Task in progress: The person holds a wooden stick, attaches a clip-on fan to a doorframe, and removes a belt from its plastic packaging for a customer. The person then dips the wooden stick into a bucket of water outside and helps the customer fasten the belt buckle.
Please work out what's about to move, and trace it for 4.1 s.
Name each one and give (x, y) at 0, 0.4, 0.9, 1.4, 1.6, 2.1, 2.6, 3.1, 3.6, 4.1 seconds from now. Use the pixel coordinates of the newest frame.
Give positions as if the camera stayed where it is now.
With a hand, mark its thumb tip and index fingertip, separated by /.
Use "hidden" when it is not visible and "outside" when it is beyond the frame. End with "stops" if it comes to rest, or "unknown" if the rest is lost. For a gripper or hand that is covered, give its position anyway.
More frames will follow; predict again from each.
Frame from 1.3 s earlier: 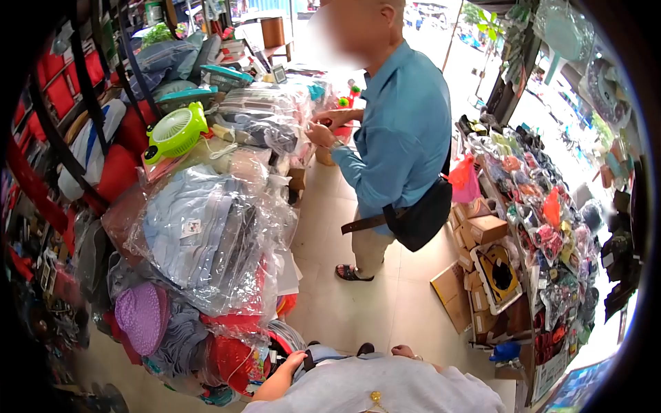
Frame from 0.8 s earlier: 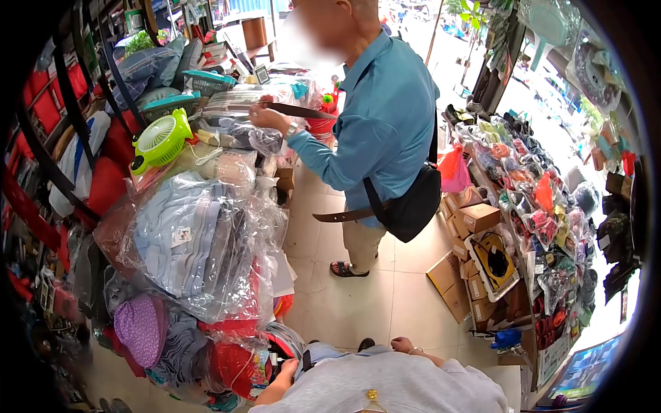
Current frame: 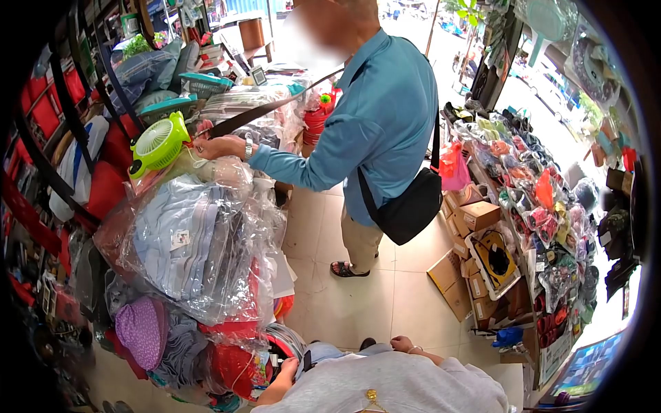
brown leather belt: (289, 100) (289, 100) (289, 100) (289, 100) (289, 100) (289, 100) (295, 187) (284, 221) (308, 226) (308, 226)
left hand: (298, 360)/(300, 361) (298, 360)/(300, 359) (298, 358)/(300, 358) (298, 358)/(300, 357) (299, 356)/(301, 355) (260, 247)/(251, 240) (275, 220)/(284, 223) (271, 240)/(282, 232) (281, 232)/(291, 228) (288, 292)/(292, 287)
right hand: (390, 341)/(389, 341) (390, 342)/(388, 342) (391, 343)/(390, 344) (391, 343)/(391, 344) (393, 343)/(392, 344) (408, 340)/(406, 340) (397, 319)/(394, 317) (312, 305)/(301, 281) (338, 320)/(331, 315) (346, 344)/(340, 341)

